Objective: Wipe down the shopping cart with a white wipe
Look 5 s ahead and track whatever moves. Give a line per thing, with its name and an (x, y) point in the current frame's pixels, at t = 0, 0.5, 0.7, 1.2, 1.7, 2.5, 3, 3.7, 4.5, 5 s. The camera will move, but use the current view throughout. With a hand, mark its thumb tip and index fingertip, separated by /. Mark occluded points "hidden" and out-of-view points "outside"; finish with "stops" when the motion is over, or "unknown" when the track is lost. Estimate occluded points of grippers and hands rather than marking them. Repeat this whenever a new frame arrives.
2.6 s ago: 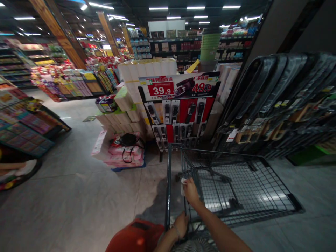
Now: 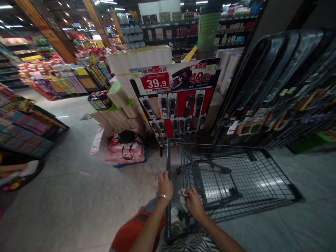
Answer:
white wipe: (183, 195) (181, 177) (187, 171) (181, 163) (180, 147) (183, 166) (191, 193) (189, 175) (189, 168) (191, 178)
right hand: (189, 198)/(183, 197) (182, 173)/(183, 172) (186, 168)/(187, 167) (179, 162)/(179, 159) (177, 144)/(178, 142) (182, 168)/(184, 165) (185, 191)/(187, 190) (188, 176)/(190, 175) (186, 168)/(188, 166) (188, 178)/(189, 176)

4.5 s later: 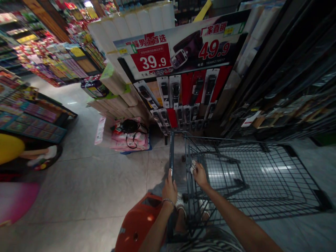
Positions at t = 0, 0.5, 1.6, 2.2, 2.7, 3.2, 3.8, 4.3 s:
white wipe: (193, 166) (195, 176) (196, 184) (198, 169) (196, 158) (194, 148) (197, 162) (197, 170)
left hand: (173, 181)/(170, 170) (172, 181)/(169, 170) (172, 183)/(169, 171) (172, 182)/(170, 171) (171, 184)/(169, 173) (172, 182)/(169, 172) (171, 182)/(169, 171) (182, 177)/(182, 165)
right hand: (190, 166)/(192, 163) (192, 176)/(193, 173) (192, 182)/(194, 183) (197, 165)/(200, 164) unknown

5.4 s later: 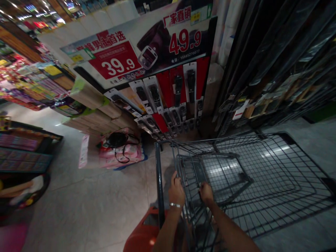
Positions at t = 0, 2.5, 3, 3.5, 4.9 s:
white wipe: (201, 185) (196, 194) (195, 197) (193, 197) (191, 210)
right hand: (197, 184)/(199, 183) (194, 192)/(194, 190) (193, 195)/(193, 193) (192, 195)/(192, 192) (193, 218)/(189, 217)

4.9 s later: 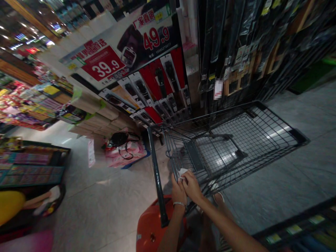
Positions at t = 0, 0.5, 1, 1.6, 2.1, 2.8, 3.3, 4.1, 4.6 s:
white wipe: (182, 174) (191, 173) (195, 169) (185, 166) (178, 168) (193, 164) (190, 169) (190, 184) (197, 174)
right hand: (184, 179)/(180, 179) (189, 173)/(190, 171) (192, 165)/(194, 163) (182, 165)/(183, 163) (180, 172)/(177, 173) (191, 163)/(193, 162) (187, 167)/(188, 164) (187, 182)/(188, 181) (191, 175)/(193, 173)

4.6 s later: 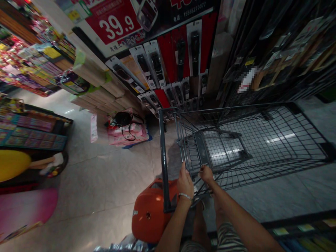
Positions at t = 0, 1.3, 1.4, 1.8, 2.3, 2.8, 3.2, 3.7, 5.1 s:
white wipe: (201, 169) (197, 176) (198, 173) (199, 176) (199, 178) (196, 182) (194, 181) (191, 194) (180, 202)
left hand: (186, 172)/(184, 162) (186, 173)/(183, 163) (186, 173)/(183, 163) (186, 172)/(184, 162) (186, 172)/(184, 162) (187, 171)/(183, 160) (188, 182)/(184, 169) (181, 208)/(184, 196) (171, 212)/(178, 203)
right hand: (195, 168)/(198, 166) (194, 179)/(195, 175) (195, 178)/(196, 173) (195, 177)/(197, 172) (196, 180)/(198, 176) (191, 183)/(193, 181) (192, 183)/(193, 183) (196, 197)/(191, 196) (191, 211)/(183, 209)

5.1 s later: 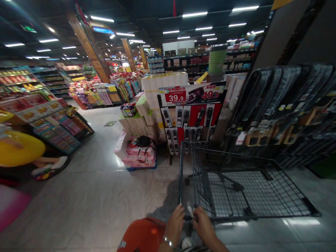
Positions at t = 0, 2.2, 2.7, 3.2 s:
white wipe: (190, 211) (188, 220) (181, 214) (183, 214)
left hand: (180, 221)/(187, 214) (181, 208)/(181, 210) (182, 208)/(183, 210) (182, 209)/(184, 213)
right hand: (198, 221)/(192, 218) (192, 226)/(185, 217) (184, 220)/(178, 213) (187, 218)/(179, 213)

